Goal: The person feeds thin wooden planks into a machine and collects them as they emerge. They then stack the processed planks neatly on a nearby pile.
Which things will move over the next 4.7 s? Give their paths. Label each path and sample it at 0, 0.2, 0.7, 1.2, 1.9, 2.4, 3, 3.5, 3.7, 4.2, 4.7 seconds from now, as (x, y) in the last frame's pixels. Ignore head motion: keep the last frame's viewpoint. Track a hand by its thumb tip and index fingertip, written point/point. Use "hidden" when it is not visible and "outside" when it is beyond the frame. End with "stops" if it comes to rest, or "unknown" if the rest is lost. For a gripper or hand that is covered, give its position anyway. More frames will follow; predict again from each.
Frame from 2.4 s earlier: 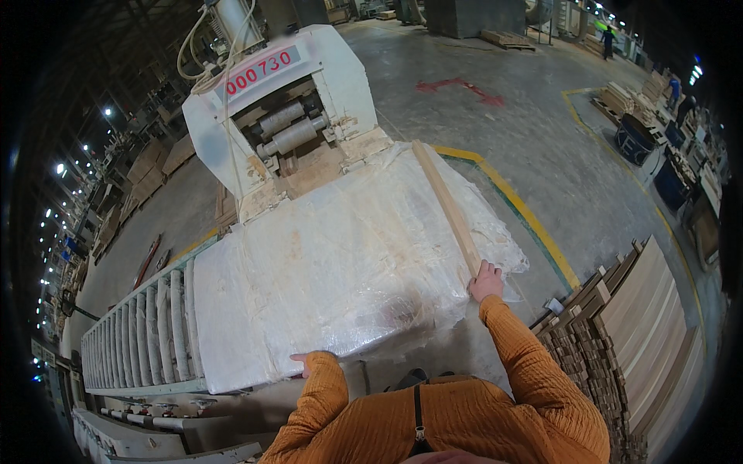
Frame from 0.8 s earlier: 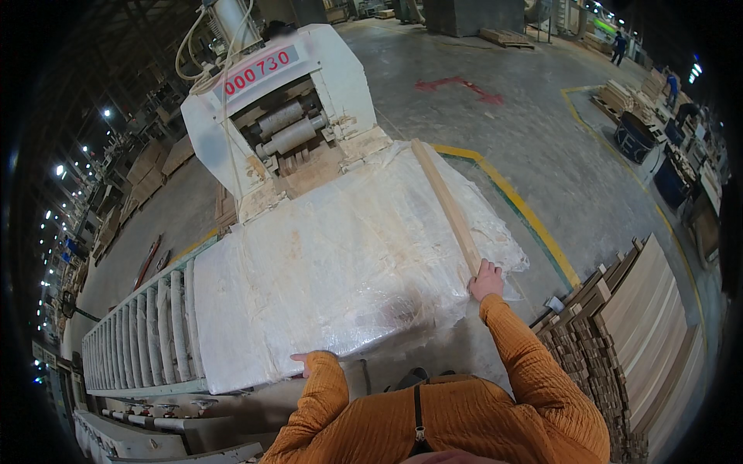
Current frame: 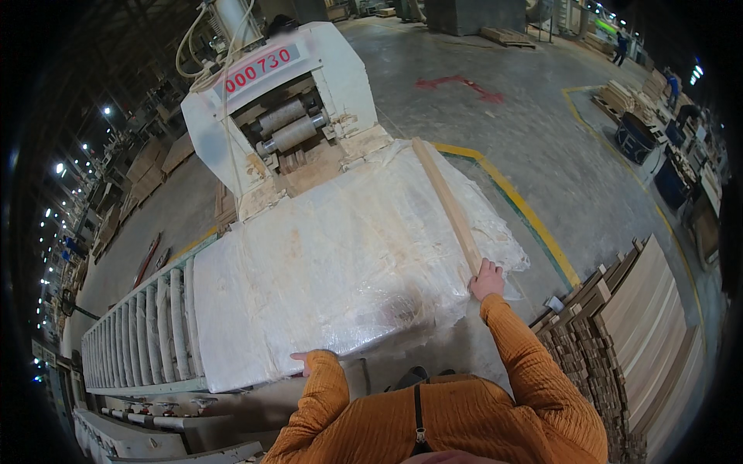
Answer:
left hand: (287, 356)/(310, 372) (287, 356)/(311, 372) (287, 355)/(310, 370) (287, 356)/(311, 372) (286, 357)/(309, 373) (286, 358)/(310, 375) (285, 357)/(309, 373) (287, 355)/(310, 369) (286, 355)/(308, 371) (292, 340)/(281, 351) (300, 244)/(305, 248)

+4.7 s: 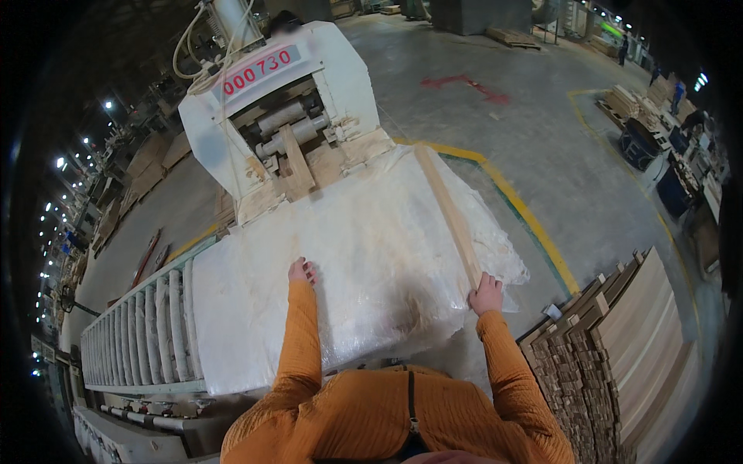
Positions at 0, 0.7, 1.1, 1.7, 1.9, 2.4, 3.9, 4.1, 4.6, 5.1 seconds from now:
split wooden plank: (296, 160) (291, 169) (297, 185) (358, 275) (373, 295) (395, 296) (441, 237) stops
split wooden plank: hidden hidden hidden hidden hidden hidden (294, 154) (294, 154) (302, 159) (307, 170)
left hand: (299, 253)/(303, 255) (313, 182)/(304, 190) (327, 209)/(316, 217) (383, 322)/(387, 320) (397, 348)/(406, 342) (418, 343)/(429, 333) (321, 233)/(332, 235) (294, 195)/(303, 200) (318, 167)/(309, 171) (319, 186)/(312, 198)
right hand: (474, 291)/(484, 275) (477, 293)/(488, 274) (475, 291)/(486, 274) (426, 305)/(427, 301) (401, 335)/(390, 347) (435, 333)/(432, 337) (465, 331)/(477, 317) (468, 332)/(481, 317) (470, 330)/(484, 321) (459, 323)/(468, 314)

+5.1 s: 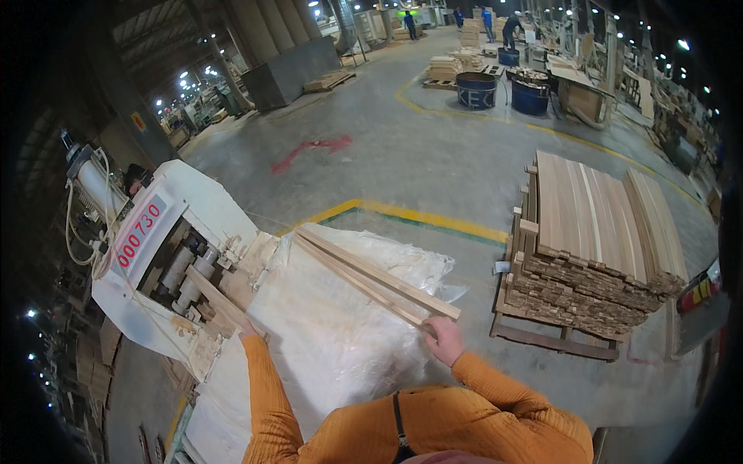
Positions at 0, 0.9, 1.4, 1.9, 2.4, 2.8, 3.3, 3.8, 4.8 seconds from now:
split wooden plank: (360, 282) (371, 287) (371, 287) (371, 287) (371, 287) (372, 277) (378, 275) stops
split wooden plank: (224, 303) (316, 364) (342, 368) (337, 329) (360, 291) (364, 289) stops
split wooden plank: hidden hidden (197, 302) (197, 302) (197, 302) (197, 302) (213, 309) (229, 319) (329, 368)
left hand: (241, 310)/(243, 324) (354, 387)/(367, 378) (403, 404)/(414, 392) (417, 392)/(420, 386) (314, 361)/(319, 359) (220, 334)/(225, 337) (228, 313)/(232, 322) (243, 328)/(250, 338) (376, 389)/(382, 380)
right hand: (425, 335)/(426, 323) (399, 376)/(400, 380) (394, 393)/(397, 382) (409, 371)/(412, 360) (416, 342)/(416, 325) (426, 345)/(421, 324) (424, 342)/(422, 321) (413, 348)/(410, 334) (403, 387)/(407, 378)

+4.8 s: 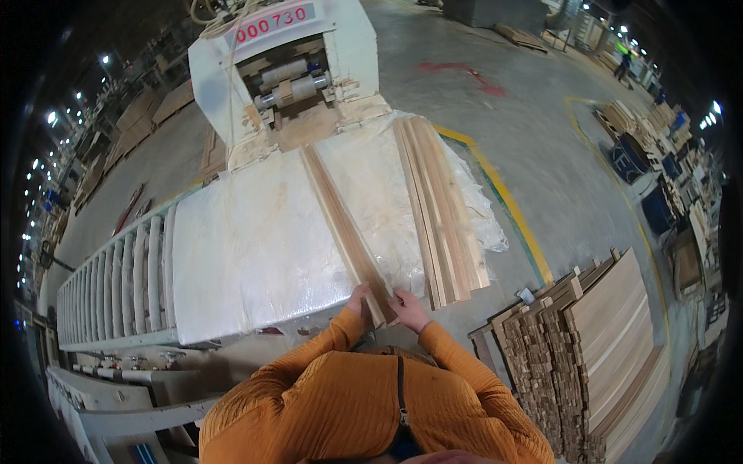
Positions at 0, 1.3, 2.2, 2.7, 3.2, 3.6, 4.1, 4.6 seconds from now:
split wooden plank: (345, 232) (406, 199) (416, 208) stops
split wooden plank: hidden (290, 108) (296, 122) (302, 138) (337, 218) (346, 237) (344, 227) (390, 194)
left hand: (363, 282)/(372, 280) (298, 177)/(309, 181) (310, 141)/(302, 155) (319, 171)/(309, 182) (358, 276)/(377, 276) (360, 303)/(378, 300) (361, 284)/(383, 290) (342, 233)/(346, 236)
right hand: (382, 300)/(391, 297) (423, 293)/(435, 275) (427, 285)/(447, 269) (442, 285)/(454, 270) (376, 267)/(366, 281) (369, 279)/(373, 280) (360, 291)/(369, 282) (413, 282)/(424, 270)

